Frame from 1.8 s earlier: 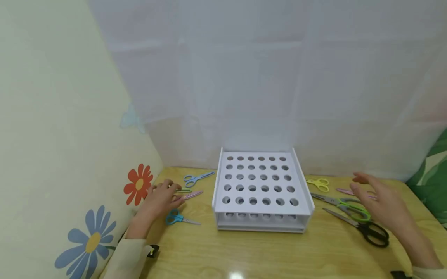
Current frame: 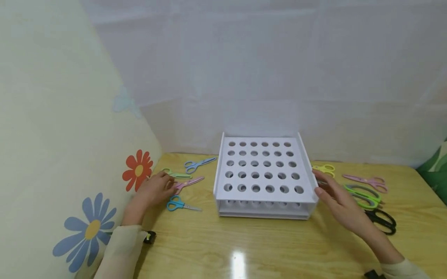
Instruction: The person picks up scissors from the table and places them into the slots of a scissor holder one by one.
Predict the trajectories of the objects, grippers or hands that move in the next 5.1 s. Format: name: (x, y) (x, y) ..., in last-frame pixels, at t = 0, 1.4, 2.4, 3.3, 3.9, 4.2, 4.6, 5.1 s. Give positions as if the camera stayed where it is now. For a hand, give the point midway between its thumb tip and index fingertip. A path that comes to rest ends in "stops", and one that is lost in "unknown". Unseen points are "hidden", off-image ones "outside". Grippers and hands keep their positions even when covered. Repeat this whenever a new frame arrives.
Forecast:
small pink scissors: (186, 184) (187, 187) (189, 180) (193, 177) (194, 176) (193, 176) (191, 174) (195, 172)
left hand: (167, 187) (169, 182) (176, 173) (185, 171) (186, 169) (184, 167) (185, 167) (187, 165)

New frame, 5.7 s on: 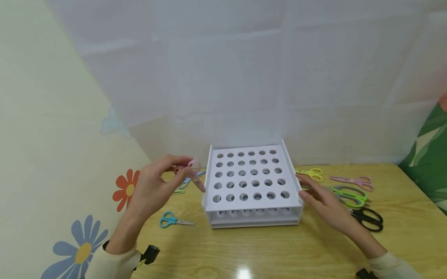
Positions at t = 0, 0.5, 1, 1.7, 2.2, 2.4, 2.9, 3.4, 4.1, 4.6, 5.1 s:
small pink scissors: (193, 174) (208, 169) (215, 163) (215, 162) (215, 164) (216, 167) (218, 169) stops
left hand: (183, 166) (201, 159) (208, 152) (207, 152) (207, 156) (209, 160) (214, 165) (215, 166) (215, 167) (213, 164) (204, 162)

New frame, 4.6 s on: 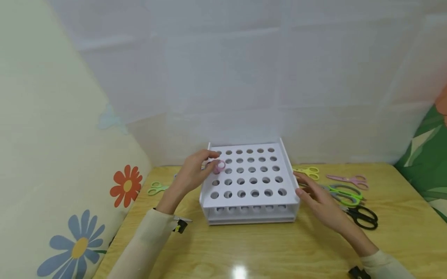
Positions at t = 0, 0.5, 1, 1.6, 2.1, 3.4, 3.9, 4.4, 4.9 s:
left hand: (211, 161) (202, 158) (190, 156) (177, 163) (175, 167) (179, 175) stops

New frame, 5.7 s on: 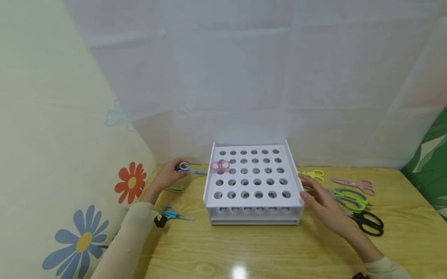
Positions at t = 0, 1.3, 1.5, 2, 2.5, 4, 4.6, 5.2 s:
light blue scissors: (190, 170) (189, 168) (188, 168) (190, 169) (190, 170) (192, 165) (209, 167) (215, 166)
left hand: (181, 168) (181, 165) (180, 165) (183, 165) (183, 165) (186, 162) (203, 168) (209, 167)

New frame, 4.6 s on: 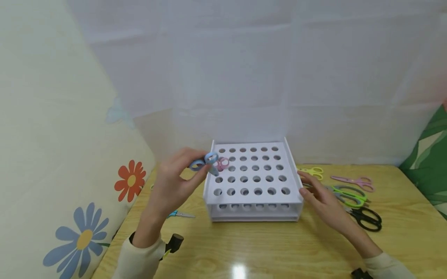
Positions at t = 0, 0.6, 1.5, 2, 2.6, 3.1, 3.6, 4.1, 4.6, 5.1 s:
light blue scissors: (209, 164) (215, 163) (218, 167) (218, 171) (219, 174) stops
left hand: (203, 164) (209, 164) (212, 165) (214, 171) (214, 175) (215, 172) (215, 173) (214, 174) (215, 171) (214, 166)

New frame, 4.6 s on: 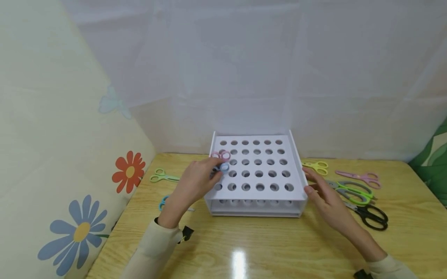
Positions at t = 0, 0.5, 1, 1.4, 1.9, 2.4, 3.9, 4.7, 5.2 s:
left hand: (216, 166) (215, 161) (212, 158) (207, 152) (193, 149) (179, 151) (148, 168) (148, 179) (149, 179)

